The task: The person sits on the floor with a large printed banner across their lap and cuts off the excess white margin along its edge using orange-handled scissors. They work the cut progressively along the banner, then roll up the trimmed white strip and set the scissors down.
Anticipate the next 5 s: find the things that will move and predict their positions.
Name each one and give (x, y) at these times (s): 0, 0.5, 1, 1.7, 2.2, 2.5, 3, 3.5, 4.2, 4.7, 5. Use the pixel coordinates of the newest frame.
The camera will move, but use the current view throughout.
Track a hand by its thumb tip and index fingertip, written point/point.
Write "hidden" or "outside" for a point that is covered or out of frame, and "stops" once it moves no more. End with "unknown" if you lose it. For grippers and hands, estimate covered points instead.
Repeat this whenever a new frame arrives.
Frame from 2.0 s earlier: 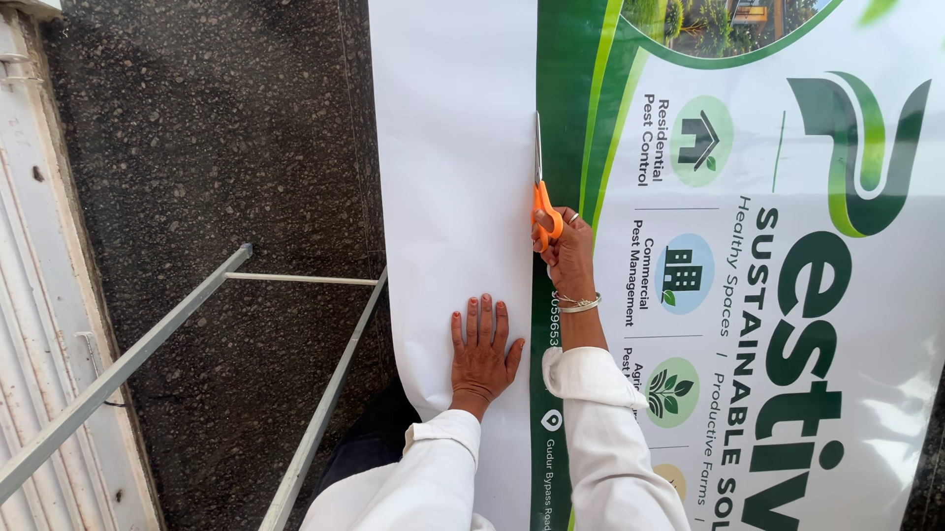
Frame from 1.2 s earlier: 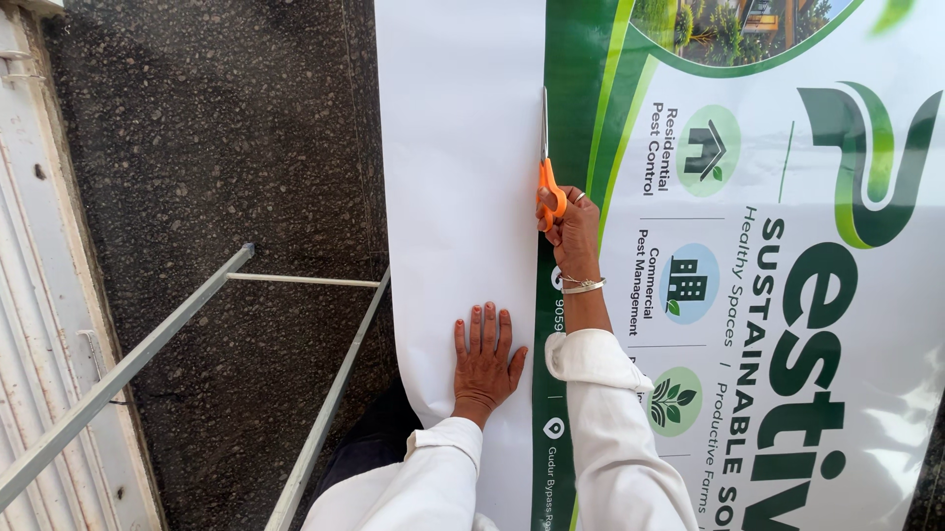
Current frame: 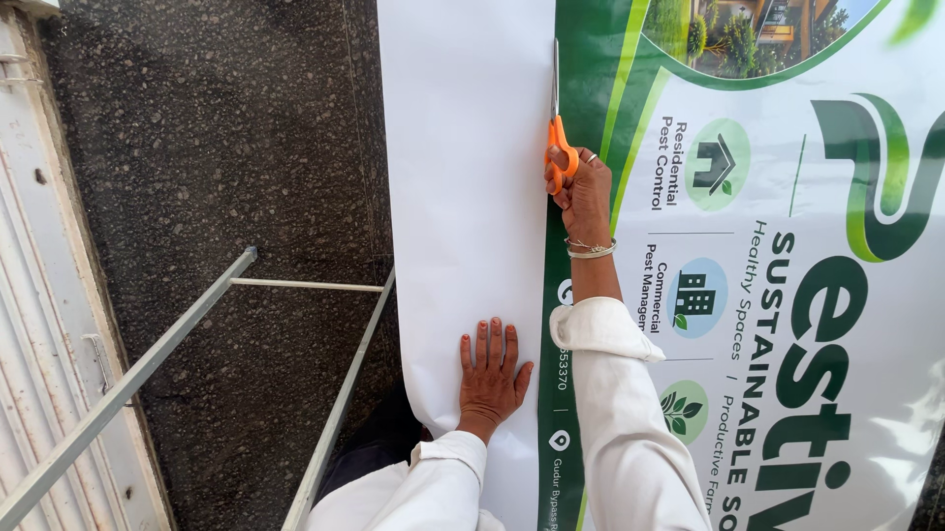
orange-handled scissors: (557, 122) (559, 101) (560, 80) (562, 47) (563, 35) (562, 31) (587, 200) (539, 519) (596, 516) (711, 453) (733, 460)
white banner margin strip: (471, 263) (472, 259) (473, 258) (473, 257) (473, 256) (474, 256) (473, 270) (472, 301) (469, 262) (484, 265) (483, 305)
left hand: (536, 354)/(515, 308) (538, 354)/(516, 308) (538, 352)/(517, 307) (539, 351)/(518, 305) (540, 349)/(519, 302) (542, 347)/(521, 300) (538, 356)/(517, 310) (534, 366)/(513, 325) (506, 358)/(510, 327) (521, 343)/(516, 322) (442, 319)/(442, 300)
right hand: (548, 129)/(559, 142) (550, 109)/(560, 124) (551, 88)/(562, 104) (554, 50)/(559, 69) (552, 36)/(562, 55) (549, 34)/(560, 52) (573, 226)/(573, 214) (516, 525)/(547, 518) (571, 500)/(591, 489) (700, 487)/(736, 488) (702, 474)/(739, 490)

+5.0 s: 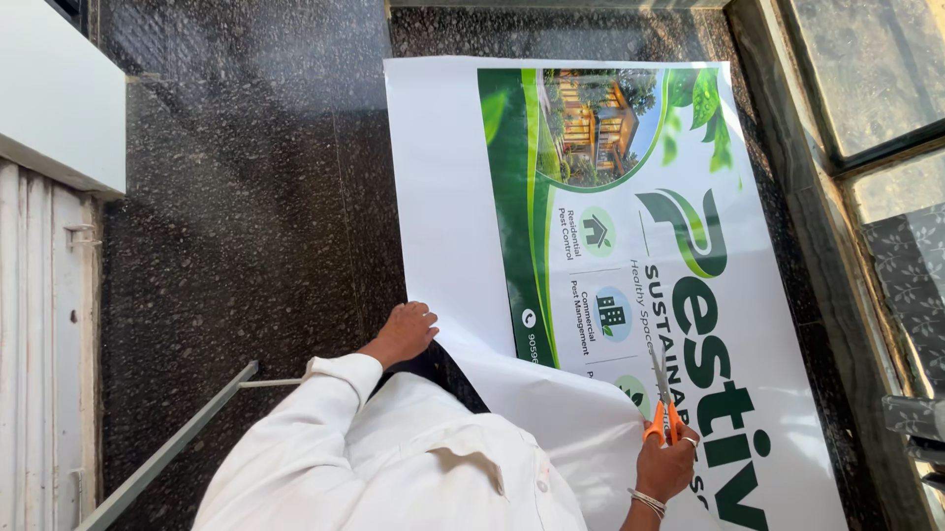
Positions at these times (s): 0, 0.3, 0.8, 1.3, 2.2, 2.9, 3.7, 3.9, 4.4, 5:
orange-handled scissors: (664, 404) (665, 385) (519, 190) (513, 206) (500, 193) (495, 173) (492, 170) (493, 171) (493, 165) (492, 162)
white banner margin strip: (465, 317) (466, 308) (449, 228) (447, 220) (449, 225) stops
left hand: (437, 330)/(435, 319) (432, 298)/(431, 283) (463, 240)/(516, 196) (477, 233)/(484, 176) (477, 219)/(473, 181) stops
right hand: (648, 423)/(676, 427) (643, 394)/(657, 404) (512, 196)/(517, 206) (507, 213)/(514, 220) (501, 200)/(505, 208) (493, 180)/(497, 189) (490, 180)/(497, 186) stops

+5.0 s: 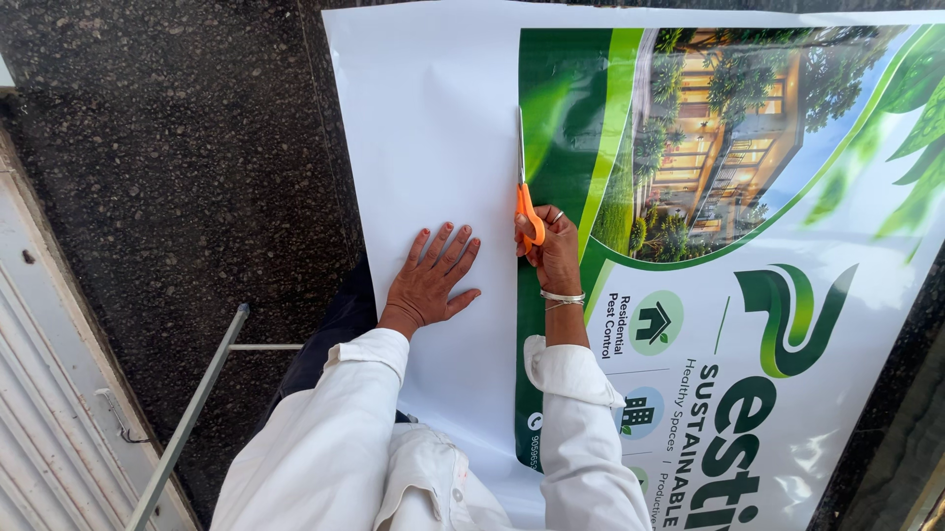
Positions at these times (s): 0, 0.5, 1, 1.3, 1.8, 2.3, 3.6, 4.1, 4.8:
orange-handled scissors: (523, 187) (523, 174) (524, 161) (524, 146) (523, 133) (522, 118) (592, 306) (574, 323) (571, 324)
white banner margin strip: (450, 302) (450, 302) hidden hidden hidden (450, 298) (427, 271) (442, 235) (451, 287)
right hand: (519, 213)/(527, 217) (520, 200)/(528, 206) (520, 187)/(528, 193) (519, 173)/(529, 181) (517, 158)/(527, 167) (515, 145)/(527, 154) (569, 311)/(582, 318) (526, 311)/(561, 297) (457, 319)/(483, 287)

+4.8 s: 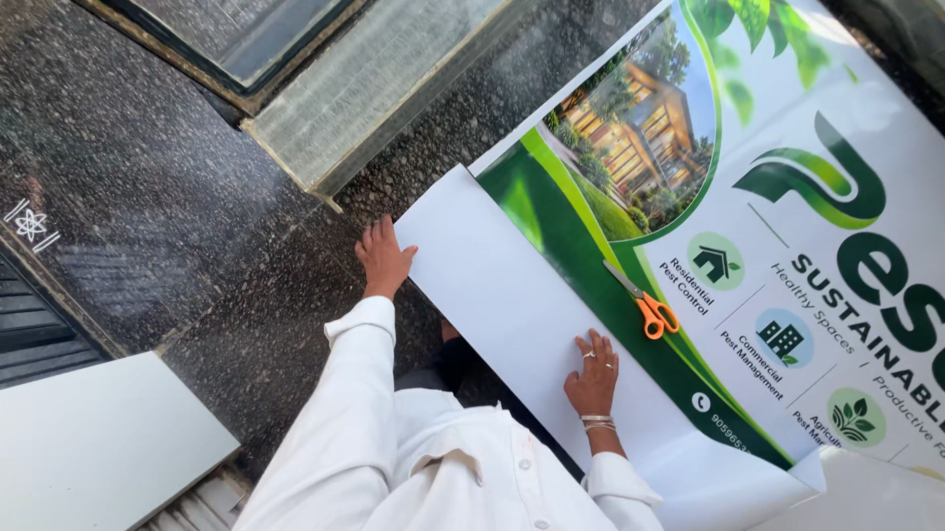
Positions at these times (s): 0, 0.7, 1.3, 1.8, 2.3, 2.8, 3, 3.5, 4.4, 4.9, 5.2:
white banner margin strip: (554, 347) (485, 265) (494, 262) (495, 260) (500, 248) (503, 239) (510, 240) (509, 240) (522, 230) (510, 238) (525, 240)
left hand: (422, 242)/(389, 204) (478, 315)/(473, 279) (482, 289)/(484, 240) (499, 293)/(486, 236) (497, 285)/(489, 231) (487, 285)/(485, 244) (497, 282)/(486, 234) (489, 280)/(487, 230) (515, 261)/(503, 223) (518, 271)/(508, 231) (517, 280)/(508, 230)
right hand: (582, 370)/(578, 332) (478, 261)/(486, 256) (480, 263)/(503, 251) (515, 245)/(489, 243) (509, 247)/(505, 250) (495, 239)/(494, 236) (488, 239)/(499, 229) (503, 227)/(555, 203) (522, 220)/(523, 214) (513, 227)/(513, 221) (508, 231)/(518, 226)

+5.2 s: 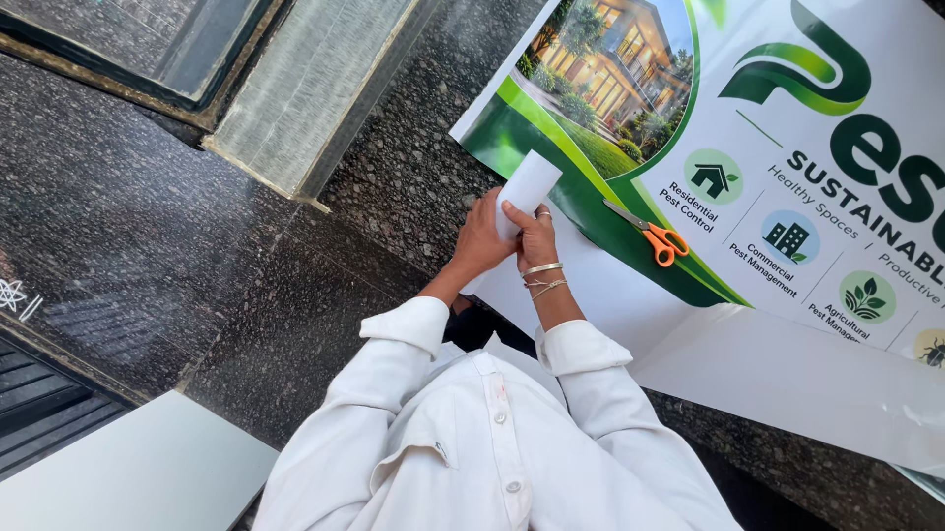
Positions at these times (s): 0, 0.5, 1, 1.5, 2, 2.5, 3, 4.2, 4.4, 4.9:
white banner margin strip: (523, 196) (515, 202) (513, 207) (516, 200) (531, 204) (527, 203) (528, 203) (525, 224) (535, 207) (539, 224)
left hand: (522, 238)/(503, 189) (510, 238)/(495, 189) (521, 247)/(504, 203) (518, 245)/(496, 198) (526, 256)/(507, 202) (521, 254)/(504, 203) (526, 247)/(504, 196) (540, 250)/(517, 211) (540, 253)/(509, 199) (547, 250)/(526, 209)
right hand: (504, 192)/(512, 184) (520, 181)/(535, 160) (530, 196)/(523, 193) (529, 190)/(532, 191) (535, 189)/(539, 191) (543, 193)/(541, 190) (534, 198)/(561, 187) (556, 205)/(539, 203) (542, 205)/(545, 204) (564, 203)/(548, 202)

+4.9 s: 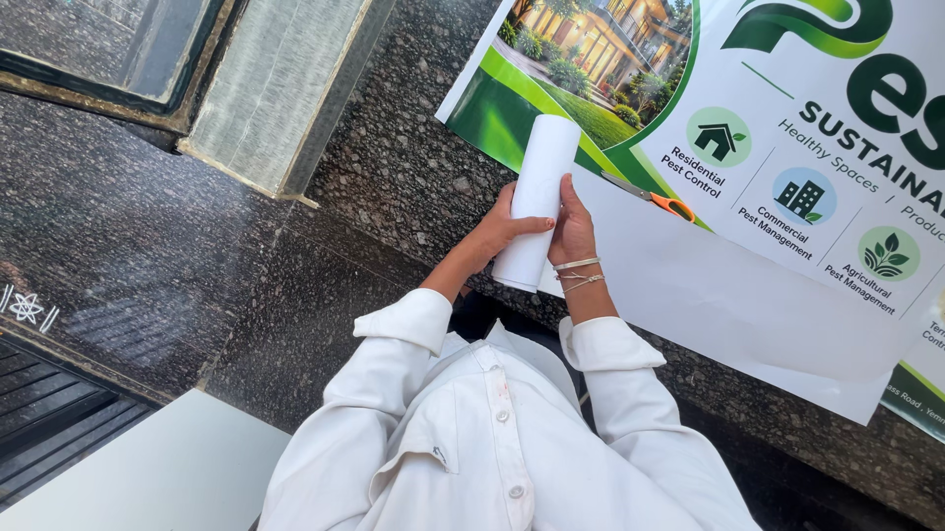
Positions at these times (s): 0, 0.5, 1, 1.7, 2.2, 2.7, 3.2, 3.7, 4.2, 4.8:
white banner margin strip: (537, 199) (530, 201) (540, 189) (520, 208) (527, 218) (530, 233) (530, 228) (539, 235) (532, 226) (533, 229)
left hand: (547, 226)/(524, 184) (546, 231)/(519, 189) (550, 233)/(519, 187) (540, 232)/(513, 193) (543, 232)/(522, 178) (540, 209)/(524, 174) (558, 225)/(528, 181) (565, 236)/(541, 182) stops
right hand: (562, 176)/(546, 176) (562, 180)/(543, 182) (561, 176)/(550, 176) (543, 184)/(534, 185) (555, 189)/(543, 189) (562, 198)/(540, 198) (573, 203)/(558, 202) (591, 205)/(552, 202) (587, 203)/(564, 198) (586, 203)/(550, 192)

